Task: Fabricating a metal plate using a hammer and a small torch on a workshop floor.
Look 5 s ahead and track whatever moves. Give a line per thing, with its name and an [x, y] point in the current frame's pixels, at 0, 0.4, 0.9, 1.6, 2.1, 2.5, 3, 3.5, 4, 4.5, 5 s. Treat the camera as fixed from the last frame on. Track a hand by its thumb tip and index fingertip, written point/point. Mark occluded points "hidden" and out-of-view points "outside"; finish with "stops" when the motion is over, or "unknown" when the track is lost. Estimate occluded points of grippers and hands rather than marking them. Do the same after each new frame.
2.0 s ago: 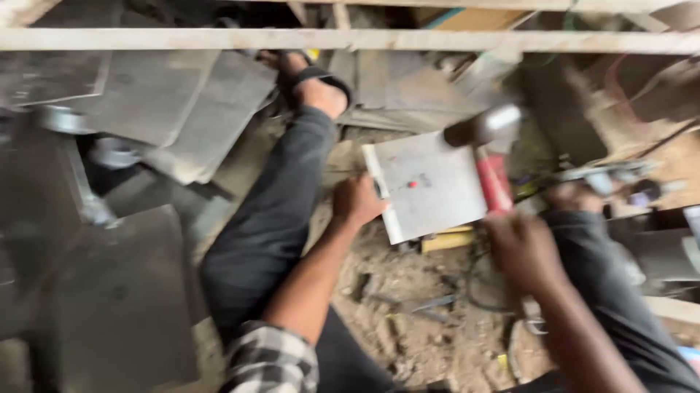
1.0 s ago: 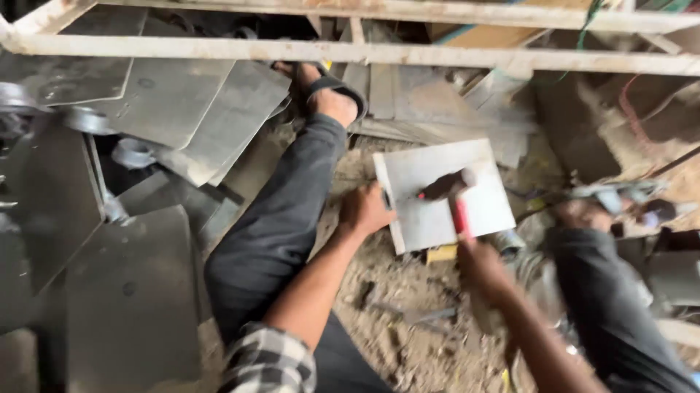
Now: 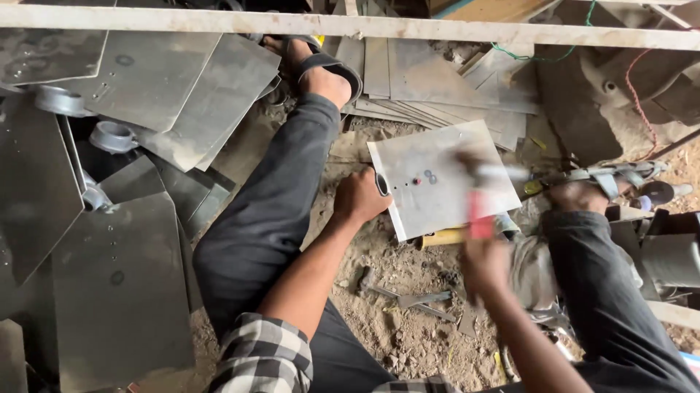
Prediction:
hammer with red-banded wooden handle: [479, 213] [525, 190] [492, 162] [538, 166] [547, 169] [461, 188] [461, 208] [452, 222] [464, 211] [478, 223] [533, 199]
right hand: [473, 236]/[486, 236] [517, 221]/[512, 210] [498, 197]/[493, 202] [518, 199]/[510, 224] [537, 203]/[523, 227] [470, 209]/[467, 236] [460, 229]/[455, 242] [457, 249]/[457, 263] [469, 257]/[466, 242] [465, 243]/[474, 245] [508, 214]/[502, 219]

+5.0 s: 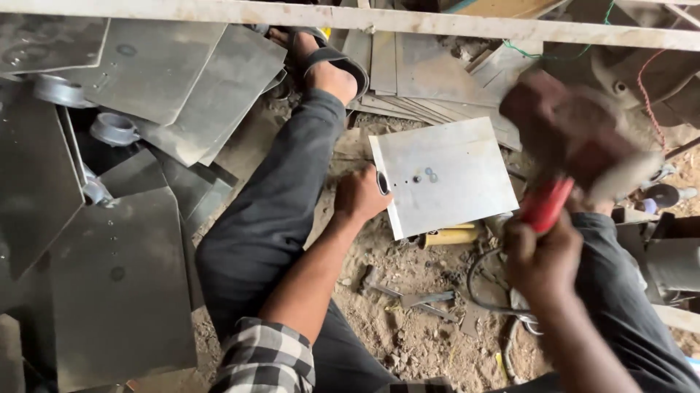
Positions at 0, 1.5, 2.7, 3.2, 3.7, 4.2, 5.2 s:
hammer with red-banded wooden handle: [549, 199] [507, 182] [504, 215] [473, 219] [450, 228] [489, 227] [569, 196]
right hand: [523, 214]/[516, 219] [504, 213]/[495, 232] [501, 245]/[494, 257] [461, 252]/[470, 259] [456, 249]/[467, 258] [479, 249]/[479, 253] [549, 226]/[538, 236]

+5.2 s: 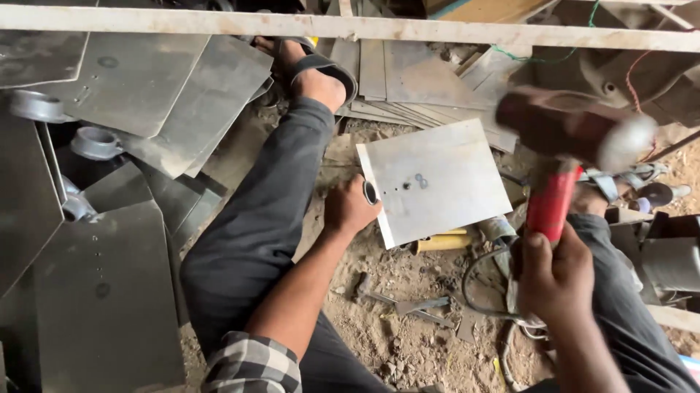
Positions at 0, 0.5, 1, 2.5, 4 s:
hammer with red-banded wooden handle: [552, 199] [526, 186] [444, 199] [512, 219] [540, 187]
right hand: [533, 229]/[525, 239] [525, 229]/[515, 236] [457, 235]/[482, 225] [487, 234]/[494, 240] [530, 224]/[517, 239]

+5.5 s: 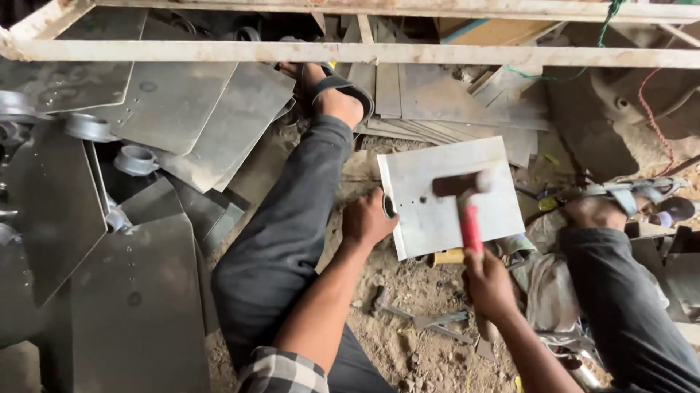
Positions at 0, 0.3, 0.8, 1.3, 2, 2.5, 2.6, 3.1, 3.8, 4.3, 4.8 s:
hammer with red-banded wooden handle: [470, 227] [602, 217] [541, 218] [509, 249] [494, 247] [632, 288] [592, 287] [482, 300] [416, 320] stops
metal plate with ring socket: [448, 196] [444, 197] [444, 196] [435, 194] [447, 198] [444, 198] [446, 198] [445, 196] [449, 198] [460, 213] [516, 226]
left hand: [397, 215]/[381, 202] [398, 210]/[382, 199] [391, 206]/[379, 199] [392, 210]/[376, 196] [395, 210]/[381, 200] [395, 208]/[380, 198] [395, 210]/[379, 198] [392, 209]/[376, 198] [391, 207]/[377, 194] [394, 208]/[382, 196] [440, 226]/[420, 215]
right hand: [471, 258]/[474, 265] [574, 241]/[554, 256] [535, 255]/[531, 251] [510, 275]/[514, 298] [478, 273]/[488, 279] [603, 311]/[589, 317] [582, 299]/[543, 276] [497, 323]/[503, 320] [526, 245]/[533, 243] [549, 229]/[545, 223] [660, 224]/[647, 220]

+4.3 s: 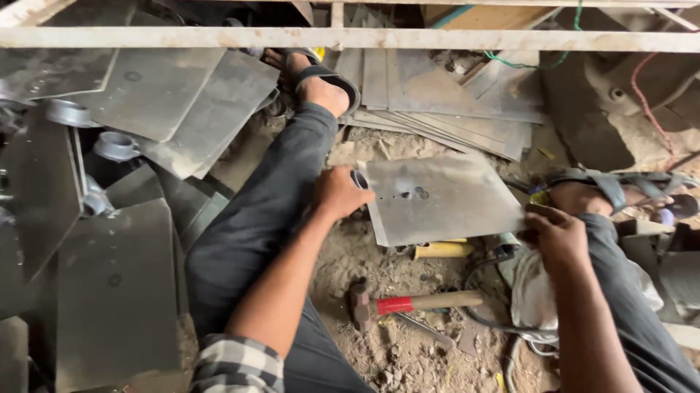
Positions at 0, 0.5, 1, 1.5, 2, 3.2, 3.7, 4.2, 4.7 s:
metal plate with ring socket: [437, 199] [481, 208] [514, 242] [504, 240] [514, 236] [538, 229] [530, 261] [532, 254] [430, 203]
left hand: [367, 194]/[356, 182] [388, 207]/[374, 197] [441, 295]/[405, 241] outside/[459, 316] outside/[513, 379] [373, 350]/[406, 356] [361, 341]/[374, 347] [369, 331]/[383, 336] [357, 227]/[356, 194]
right hand: [531, 214]/[528, 209] [638, 206]/[625, 203] [671, 226]/[652, 213] [644, 220]/[634, 207] [638, 225]/[639, 207] [572, 210]/[584, 195] [592, 207]/[584, 204] [591, 218]/[574, 212] [514, 225]/[508, 211]

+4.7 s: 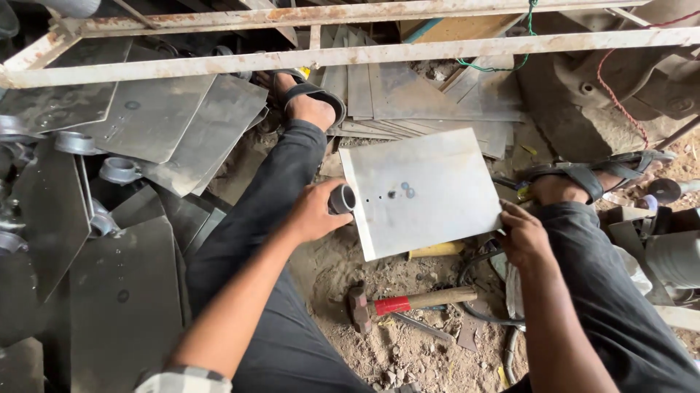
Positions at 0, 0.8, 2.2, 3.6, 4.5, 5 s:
left hand: [349, 216]/[347, 185] [359, 208]/[344, 190] [367, 207]/[350, 179] [379, 215]/[369, 176] [331, 101]/[322, 95] [328, 96]/[310, 75]
right hand: [504, 212]/[500, 199] [510, 208]/[511, 201] [489, 271]/[487, 251] [479, 279]/[475, 260] [480, 276]/[476, 258] [482, 274]/[476, 255]

